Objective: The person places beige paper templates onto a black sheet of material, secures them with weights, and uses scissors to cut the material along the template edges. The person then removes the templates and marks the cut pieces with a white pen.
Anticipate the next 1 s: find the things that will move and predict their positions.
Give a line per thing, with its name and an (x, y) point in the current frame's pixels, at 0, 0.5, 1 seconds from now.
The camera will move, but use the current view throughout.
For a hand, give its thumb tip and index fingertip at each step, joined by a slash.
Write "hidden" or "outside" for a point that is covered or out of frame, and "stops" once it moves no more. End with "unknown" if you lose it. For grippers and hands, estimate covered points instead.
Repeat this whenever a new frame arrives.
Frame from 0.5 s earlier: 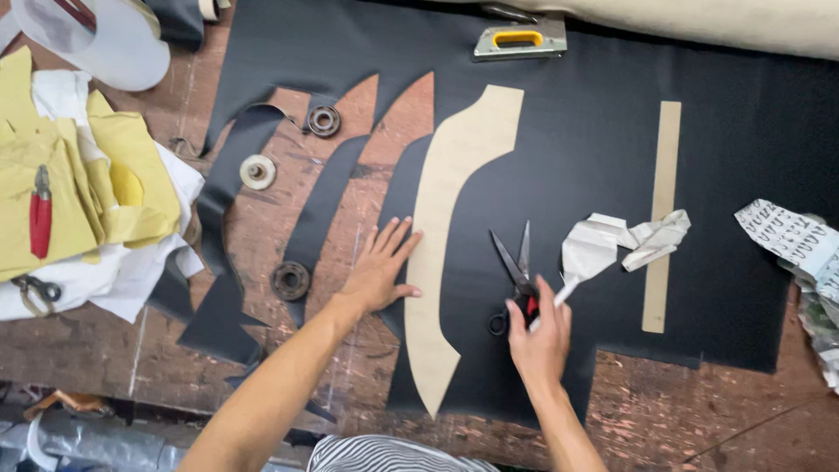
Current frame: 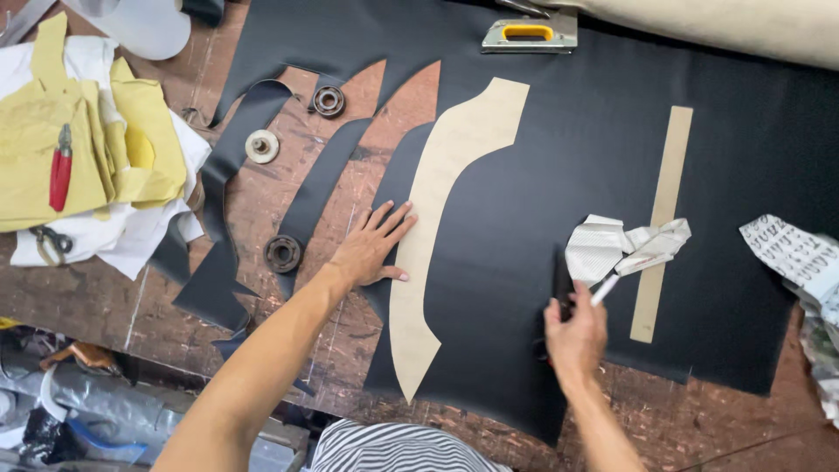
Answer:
scissors with red and black handles: (562, 296) (569, 350) (569, 350)
white marking pen: (600, 294) (503, 356) (465, 351)
left hand: (405, 283)/(413, 214) (394, 276)/(411, 200) (397, 269)/(412, 195)
right hand: (553, 302)/(577, 280) (454, 365)/(471, 367) (411, 365)/(436, 368)

